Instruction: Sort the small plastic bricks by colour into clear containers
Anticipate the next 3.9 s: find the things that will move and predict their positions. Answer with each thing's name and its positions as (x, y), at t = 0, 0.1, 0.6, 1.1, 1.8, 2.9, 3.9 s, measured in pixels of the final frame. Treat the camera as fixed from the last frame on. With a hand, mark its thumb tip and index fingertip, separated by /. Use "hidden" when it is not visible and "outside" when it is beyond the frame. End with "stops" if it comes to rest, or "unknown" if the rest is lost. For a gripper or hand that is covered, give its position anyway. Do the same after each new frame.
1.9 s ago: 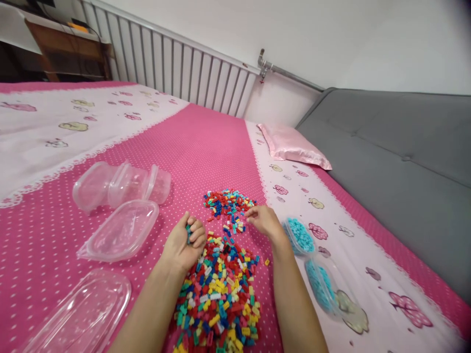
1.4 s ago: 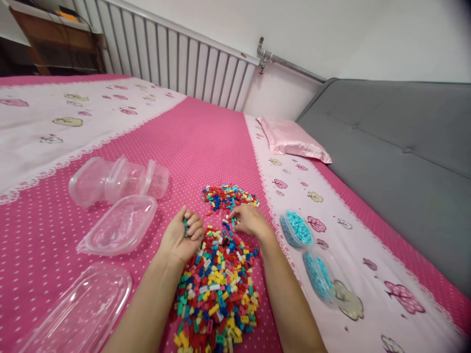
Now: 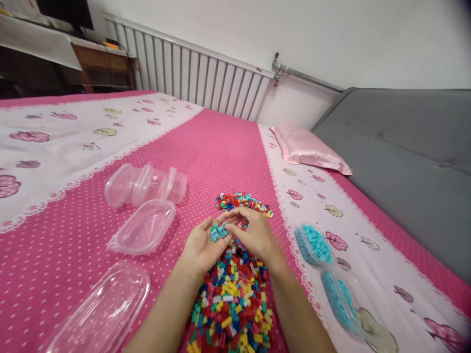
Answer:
handful of turquoise bricks: (218, 232) (218, 232) (218, 228) (225, 224) (231, 226) (364, 295) hidden
left hand: (216, 219)/(227, 213) (215, 218)/(225, 212) (195, 211)/(213, 198) (206, 209)/(211, 198) (229, 226)/(238, 222) (234, 245)/(232, 238) (230, 226)/(232, 222)
right hand: (231, 224)/(226, 219) (233, 216)/(229, 208) (227, 218)/(218, 212) (236, 213)/(228, 205) (241, 211)/(231, 204) (409, 277)/(387, 267) (261, 216)/(255, 212)

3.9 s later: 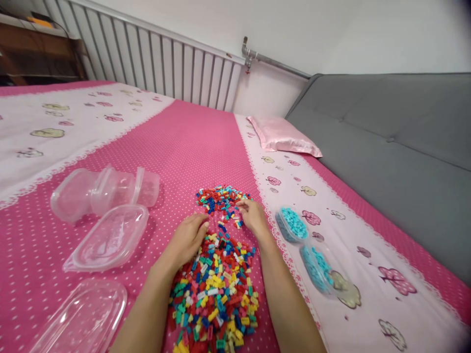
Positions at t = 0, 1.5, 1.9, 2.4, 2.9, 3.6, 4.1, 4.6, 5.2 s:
left hand: (209, 224)/(211, 219) (207, 225)/(209, 234) (203, 222)/(208, 223) (182, 216)/(188, 212) (177, 214)/(174, 221) (179, 215)/(174, 222) (179, 217)/(174, 222) (187, 219)/(193, 211) (183, 219)/(184, 216)
right hand: (241, 208)/(235, 205) (230, 208)/(227, 202) (231, 205)/(230, 203) (212, 205)/(213, 190) (220, 221)/(212, 211) (232, 207)/(226, 204) (228, 207)/(224, 205) (209, 212)/(203, 211) (228, 209)/(215, 204)

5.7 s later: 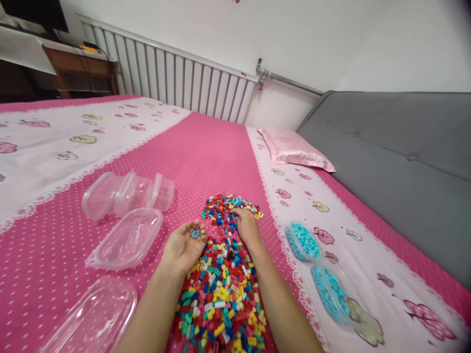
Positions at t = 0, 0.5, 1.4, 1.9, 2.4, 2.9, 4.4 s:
right hand: (238, 217)/(230, 213) (237, 216)/(230, 215) (225, 221)/(214, 216) (233, 221)/(224, 215) (228, 217)/(223, 217) (224, 225)/(215, 225) (209, 218)/(207, 215)

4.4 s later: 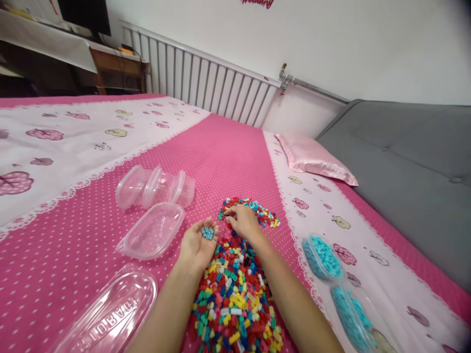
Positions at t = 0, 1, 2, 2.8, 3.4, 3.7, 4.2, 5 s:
handful of turquoise bricks: (208, 232) (220, 234) (212, 229) (211, 232) (205, 233) (205, 234) (208, 231) (201, 221)
left hand: (206, 224)/(208, 219) (218, 224)/(222, 219) (212, 222)/(213, 221) (212, 223)/(212, 223) (207, 224)/(205, 224) (208, 223)/(205, 223) (209, 223)/(208, 222) (192, 217)/(197, 212)
right hand: (228, 217)/(225, 214) (236, 225)/(231, 218) (284, 224)/(276, 214) (271, 218)/(267, 212) (269, 217)/(264, 210) (268, 217)/(263, 210) (268, 219)/(263, 214) (294, 207)/(285, 207)

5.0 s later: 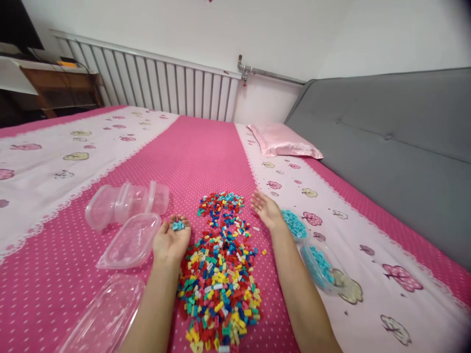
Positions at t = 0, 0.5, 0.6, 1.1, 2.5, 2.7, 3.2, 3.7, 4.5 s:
handful of turquoise bricks: (177, 226) (191, 227) (194, 228) (204, 232) (210, 235) (199, 233) (190, 235) (197, 234) (199, 233)
left hand: (169, 223)/(171, 218) (181, 221)/(188, 214) (186, 221)/(194, 213) (201, 225)/(203, 221) (207, 225)/(213, 218) (201, 224)/(200, 222) (194, 222)/(191, 223) (196, 224)/(197, 219) (195, 224)/(200, 217)
right hand: (259, 192)/(253, 194) (242, 213)/(241, 210) (239, 211)/(238, 208) (242, 214)/(240, 213) (227, 220)/(218, 210) (244, 220)/(238, 219) (244, 226)/(240, 222) (245, 221)/(243, 222) (254, 212)/(249, 210)

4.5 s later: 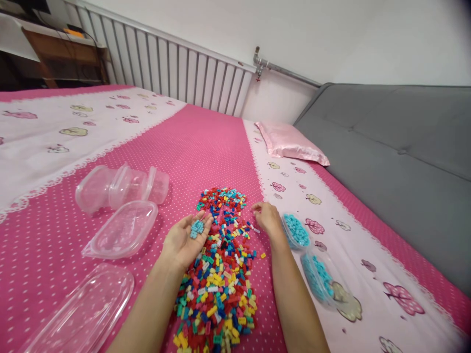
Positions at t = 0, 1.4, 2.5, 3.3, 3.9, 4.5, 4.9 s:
handful of turquoise bricks: (197, 228) (188, 227) (178, 228) (181, 227) (193, 228) (183, 230) (184, 228)
left hand: (194, 218)/(200, 211) (184, 217)/(190, 210) (174, 219)/(176, 215) (177, 218)/(179, 214) (191, 219)/(196, 212) (185, 220)/(183, 218) (185, 219)/(183, 216)
right hand: (256, 213)/(251, 210) (241, 213)/(237, 205) (199, 213)/(192, 205) (240, 218)/(235, 216) (217, 214)/(213, 212) (215, 218)/(213, 216) (214, 218)/(213, 217)

